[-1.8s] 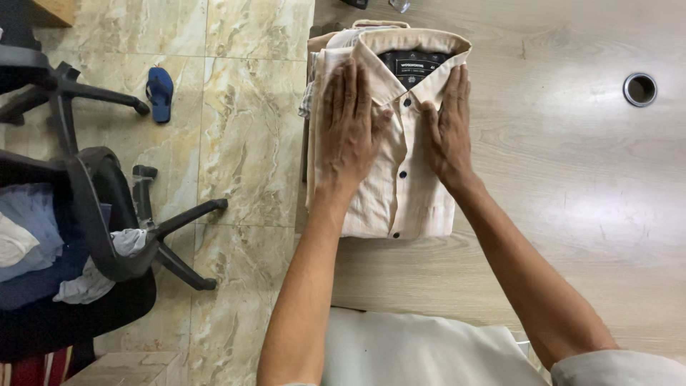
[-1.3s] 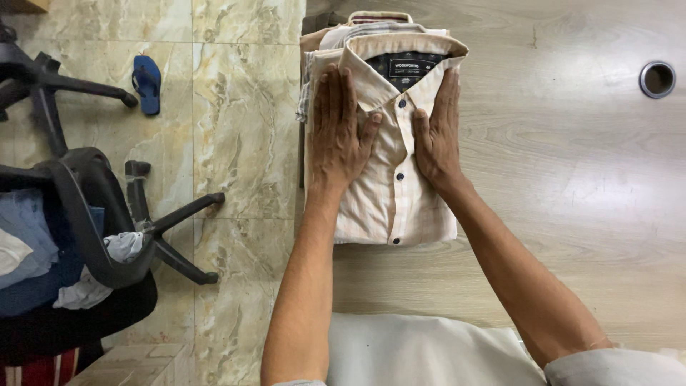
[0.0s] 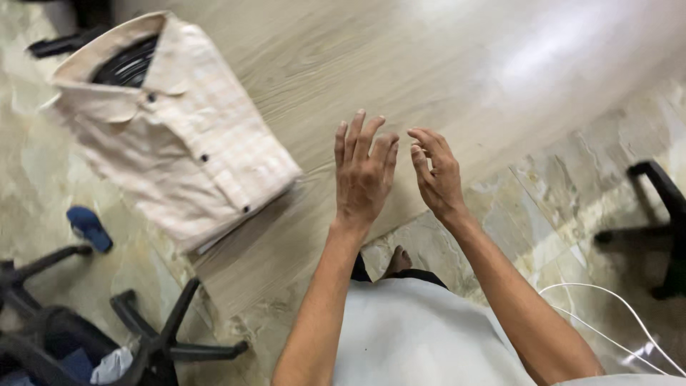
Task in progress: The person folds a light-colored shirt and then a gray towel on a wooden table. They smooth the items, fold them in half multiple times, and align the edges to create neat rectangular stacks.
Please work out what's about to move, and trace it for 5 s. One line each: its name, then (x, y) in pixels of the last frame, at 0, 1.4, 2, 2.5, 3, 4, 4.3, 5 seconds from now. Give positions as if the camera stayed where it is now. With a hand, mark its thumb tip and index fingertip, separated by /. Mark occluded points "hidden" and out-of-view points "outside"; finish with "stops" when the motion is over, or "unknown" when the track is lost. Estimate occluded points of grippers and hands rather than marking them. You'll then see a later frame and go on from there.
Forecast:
gray towel: hidden (600, 194) (600, 194) (600, 194) (600, 194) (613, 177) (610, 174) outside
left hand: (395, 146)/(390, 139) (484, 281)/(481, 275) (515, 261)/(510, 255) (524, 236)/(519, 230) (510, 206)/(507, 202) (549, 188)/(546, 185) (548, 185)/(545, 181) (558, 146)/(531, 145)
right hand: (416, 147)/(412, 131) (488, 284)/(482, 271) (504, 260)/(487, 265) (501, 239)/(497, 230) (499, 219)/(499, 211) (549, 203)/(560, 204) (555, 202)/(561, 205) (533, 159)/(528, 156)

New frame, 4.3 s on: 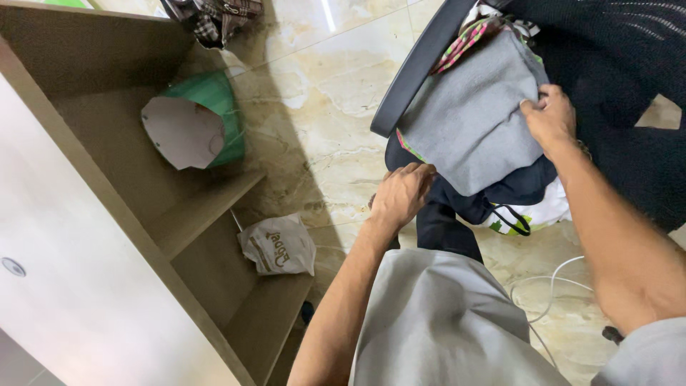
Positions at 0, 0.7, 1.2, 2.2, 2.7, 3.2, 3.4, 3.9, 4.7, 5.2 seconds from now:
gray towel: (477, 113) (444, 236) (511, 270) (424, 113) (361, 104) (352, 205) (386, 155) (424, 265) outside outside
left hand: (432, 179)/(433, 172) (375, 184)/(368, 189) (441, 147)/(431, 171) (398, 122)/(393, 136) (343, 208)/(322, 184) (316, 260)/(285, 250) (335, 227)/(306, 234) (432, 223)/(417, 205) (317, 368)/(326, 320) (423, 324)/(354, 231)
right hand: (524, 104)/(543, 91) (381, 195)/(381, 189) (428, 194)/(423, 183) outside outside outside outside (344, 85)/(315, 61) (375, 306)/(369, 294) (365, 292)/(368, 290)

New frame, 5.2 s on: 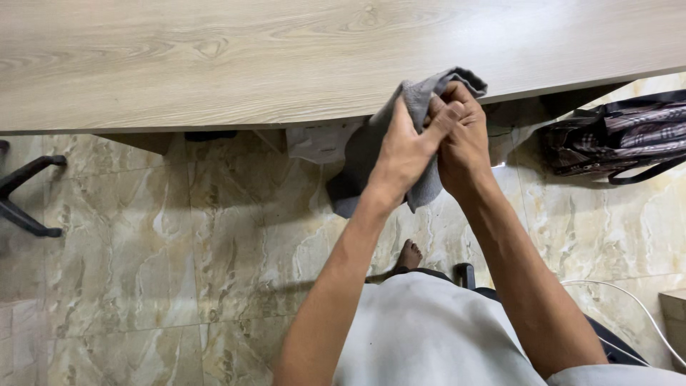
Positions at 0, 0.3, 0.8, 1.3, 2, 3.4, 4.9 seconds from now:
gray towel: (386, 134) (434, 165) (445, 152) (442, 156) (557, 211) (445, 141) (414, 149)
left hand: (451, 117)/(419, 99) (437, 118)/(430, 123) (405, 96)/(389, 82) (364, 99)/(381, 89) (423, 180)/(433, 165) (438, 107)/(442, 90) (420, 156)/(401, 134)
right hand: (434, 92)/(429, 96) (448, 108)/(442, 109) (523, 133)/(521, 125) (571, 192)/(568, 180) outside (459, 142)/(452, 139) (416, 147)/(411, 128)

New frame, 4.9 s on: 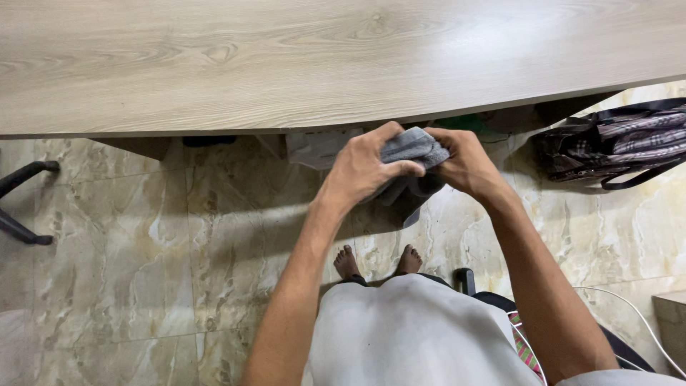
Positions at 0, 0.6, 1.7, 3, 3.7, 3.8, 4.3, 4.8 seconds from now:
gray towel: (413, 163) (381, 141) (381, 96) (397, 57) (387, 70) (382, 61) (398, 60) (380, 73)
left hand: (422, 171)/(402, 148) (331, 123)/(326, 118) unknown
right hand: (416, 161)/(411, 142) (431, 119)/(421, 108) (467, 21)/outside (409, 109)/(419, 85) (409, 66)/(411, 41) (411, 46)/(413, 22) (414, 11)/outside (466, 70)/(487, 46)

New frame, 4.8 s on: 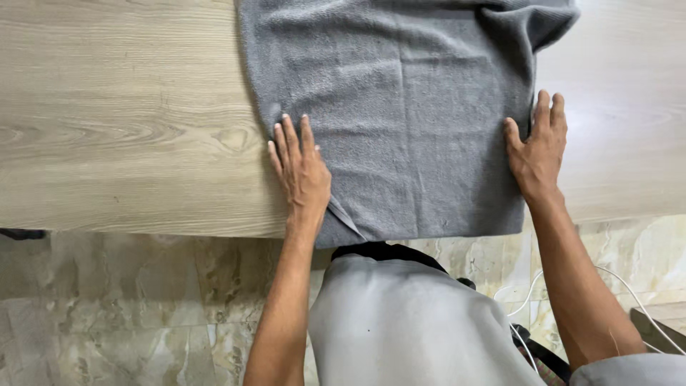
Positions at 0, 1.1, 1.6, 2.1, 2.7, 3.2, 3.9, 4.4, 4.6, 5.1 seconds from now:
gray towel: (402, 113) (390, 106) (381, 97) (396, 112) (417, 77) (411, 58) (419, 94) (410, 111) (409, 112) (423, 116)
left hand: (317, 146)/(301, 115) (253, 182)/(229, 166) (321, 154)/(305, 130) (336, 98)/(310, 58) outside outside (361, 154)/(333, 111) (350, 28)/outside (356, 106)/(333, 68) (340, 146)/(316, 110)
right hand: (508, 124)/(540, 96) (546, 156)/(555, 157) (470, 138)/(492, 113) (490, 88)/(527, 52) outside unknown

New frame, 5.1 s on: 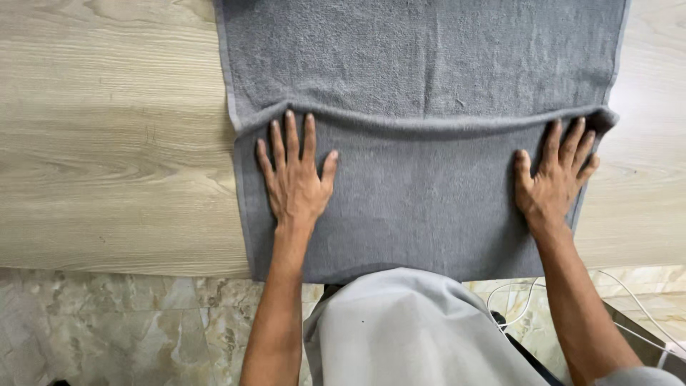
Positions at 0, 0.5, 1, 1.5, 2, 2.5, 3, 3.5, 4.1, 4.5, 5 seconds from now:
gray towel: (420, 123) (404, 133) (399, 116) (394, 158) (427, 175) (438, 185) (436, 187) (432, 178) (451, 167) (439, 170) (434, 175)
left hand: (334, 154)/(307, 117) (282, 204)/(254, 187) (278, 228)/(266, 224) (274, 231)/(270, 230) (322, 263)/(313, 264) (303, 273)/(323, 254) (311, 262)/(319, 260) (344, 260)/(337, 252) (353, 246)/(349, 247) (348, 255)/(343, 255) (320, 263)/(323, 269)
right hand: (519, 152)/(559, 121) (534, 195)/(568, 180) (527, 211)/(521, 205) (524, 249)/(521, 246) (575, 246)/(556, 244) (606, 249)/(582, 235) (556, 255)/(543, 253) (523, 270)/(526, 278) (545, 257)/(540, 262) (540, 268)/(537, 274) (562, 265)/(567, 259)

